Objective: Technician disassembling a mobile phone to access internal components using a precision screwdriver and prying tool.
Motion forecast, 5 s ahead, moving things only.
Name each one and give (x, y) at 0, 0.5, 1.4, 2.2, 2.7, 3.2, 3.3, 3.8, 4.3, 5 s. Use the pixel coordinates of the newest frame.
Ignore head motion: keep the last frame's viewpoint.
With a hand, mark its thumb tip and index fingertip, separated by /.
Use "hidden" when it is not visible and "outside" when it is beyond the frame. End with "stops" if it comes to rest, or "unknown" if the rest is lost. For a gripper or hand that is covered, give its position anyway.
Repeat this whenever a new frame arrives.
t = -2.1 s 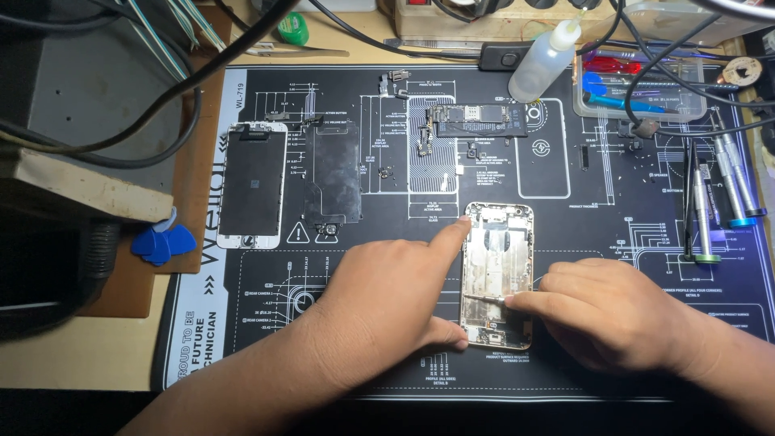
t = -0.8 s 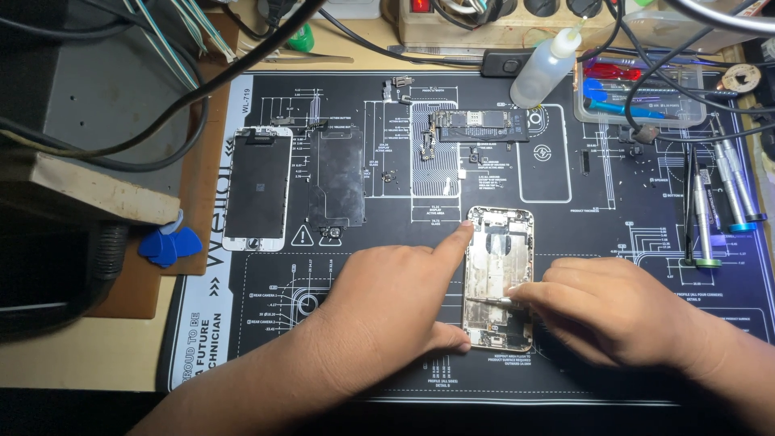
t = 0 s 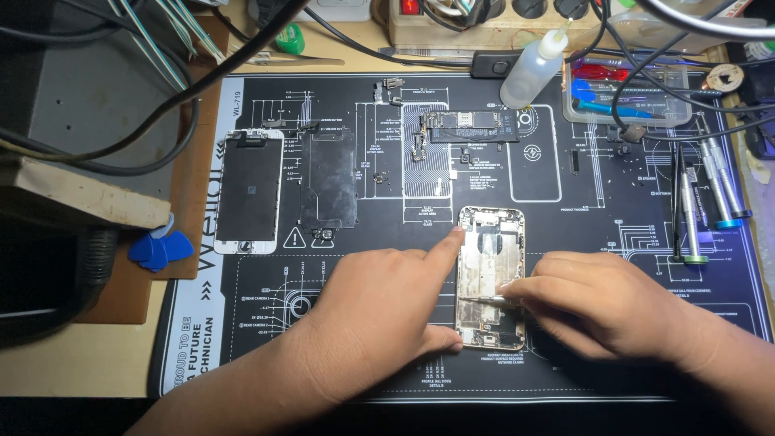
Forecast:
thin metal prying tool: (492, 302) (492, 297) (493, 295) (493, 298) (492, 311) (492, 315) stops
left hand: (462, 350)/(455, 232) (457, 348)/(452, 247) (445, 312)/(427, 294) (454, 313)/(428, 293) (455, 314)/(432, 285) (457, 314)/(431, 285) (457, 314)/(431, 285) (457, 313)/(441, 276) stops
right hand: (529, 306)/(506, 294) (526, 305)/(506, 290) (529, 312)/(507, 291) (528, 314)/(505, 292) (526, 321)/(503, 302) (520, 323)/(503, 304) (519, 326)/(504, 307) (525, 329)/(508, 325) (522, 332)/(504, 307) (522, 329)/(503, 304)

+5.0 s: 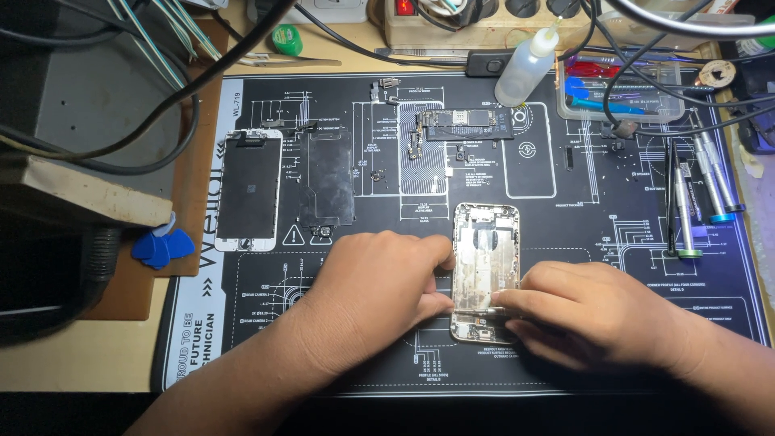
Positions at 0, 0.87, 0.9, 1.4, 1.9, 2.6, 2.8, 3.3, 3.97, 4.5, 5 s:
thin metal prying tool: (489, 312) (489, 313) (489, 312) (489, 310) (492, 298) (492, 288) (494, 289) (494, 288) (496, 286) (498, 298) (490, 293)
left hand: (450, 306)/(438, 272) (449, 305)/(439, 271) (449, 305)/(439, 271) (448, 306)/(439, 270) (446, 304)/(443, 281) (370, 203)/(358, 216) (388, 219)/(378, 224) (409, 222)/(398, 230) (406, 217)/(411, 216) (429, 261)/(426, 257) (447, 291)/(421, 295)
right hand: (516, 323)/(498, 299) (518, 322)/(499, 300) (520, 322)/(500, 301) (518, 319)/(500, 299) (524, 313)/(502, 289) (524, 307)/(503, 282) (525, 307)/(503, 280) (525, 307)/(502, 280) (524, 306)/(503, 280) (523, 308)/(505, 286) (516, 305)/(500, 279)

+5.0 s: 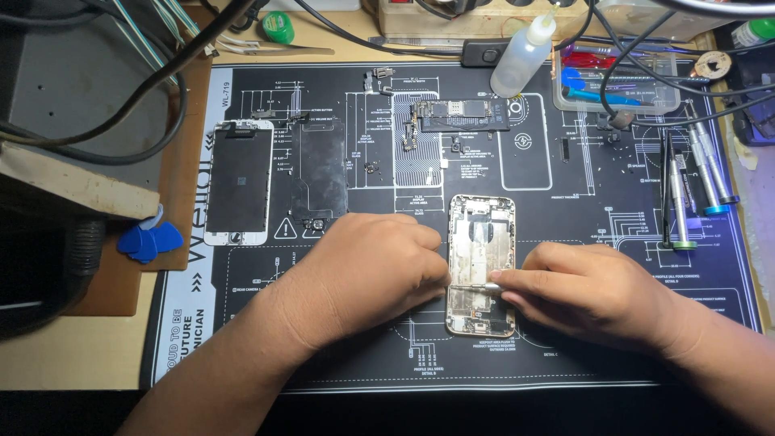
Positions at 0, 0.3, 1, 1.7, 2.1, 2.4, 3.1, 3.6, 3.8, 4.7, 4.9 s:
thin metal prying tool: (486, 287) (486, 286) (492, 285) (504, 270) (502, 268) (500, 270) (504, 266) (498, 275) (494, 273) stops
small thin metal bracket: hidden hidden (460, 288) hidden hidden hidden (394, 213) stops
left hand: (442, 285)/(416, 289) (442, 290)/(414, 289) (459, 294)/(425, 289) (385, 202)/(367, 213) (396, 212)/(386, 221) (395, 215)/(385, 228) (407, 223)/(397, 225) (439, 298)/(426, 264) (443, 306)/(438, 244) (464, 354)/(450, 216) (463, 349)/(447, 218)
right hand: (511, 299)/(495, 273) (510, 300)/(495, 274) (517, 300)/(497, 275) (527, 285)/(514, 258) (524, 284)/(511, 257) (523, 285)/(509, 259) (525, 282)/(514, 255) (517, 285)/(503, 261) (513, 286)/(500, 260) (510, 285)/(496, 260) (511, 287)/(494, 262)

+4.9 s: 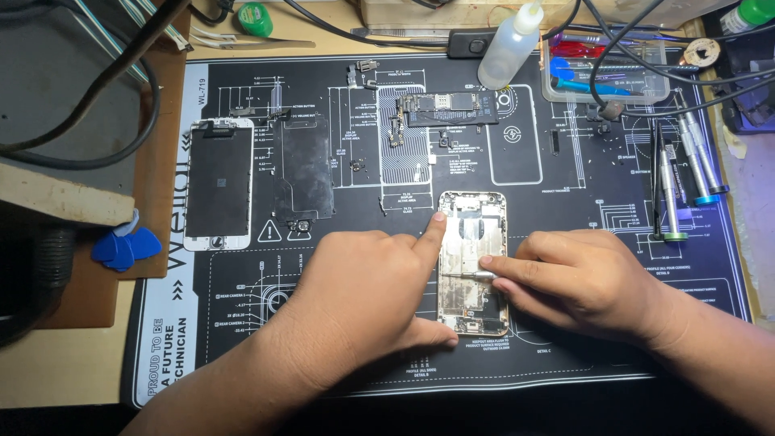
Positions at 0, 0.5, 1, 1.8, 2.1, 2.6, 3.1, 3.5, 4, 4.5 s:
left hand: (455, 348)/(436, 215) (455, 352)/(436, 215) (455, 351)/(436, 216) (456, 353)/(436, 215) (457, 353)/(437, 215) (456, 354)/(437, 216) (456, 353)/(437, 214) (455, 354)/(437, 214) (457, 355)/(437, 213) (440, 335)/(441, 218)

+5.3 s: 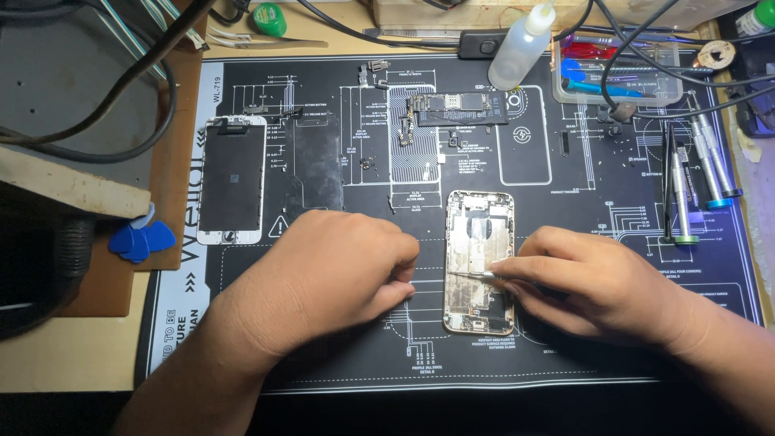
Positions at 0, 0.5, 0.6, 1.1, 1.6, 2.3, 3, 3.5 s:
thin metal prying tool: (484, 275) (484, 275) (484, 276) (483, 275) (487, 259) (482, 259) stops
left hand: (405, 289)/(389, 285) (405, 288)/(392, 284) (405, 289)/(391, 284) (403, 289)/(392, 282) (411, 287)/(403, 278) (432, 277)/(419, 279) (446, 274)/(428, 283) (444, 274)/(428, 286)
right hand: (512, 294)/(491, 266) (512, 293)/(491, 264) (513, 294)/(491, 266) (512, 293)/(491, 264) (511, 282)/(494, 253) (510, 281)/(491, 252) (500, 280)/(489, 252) (503, 280)/(494, 252)

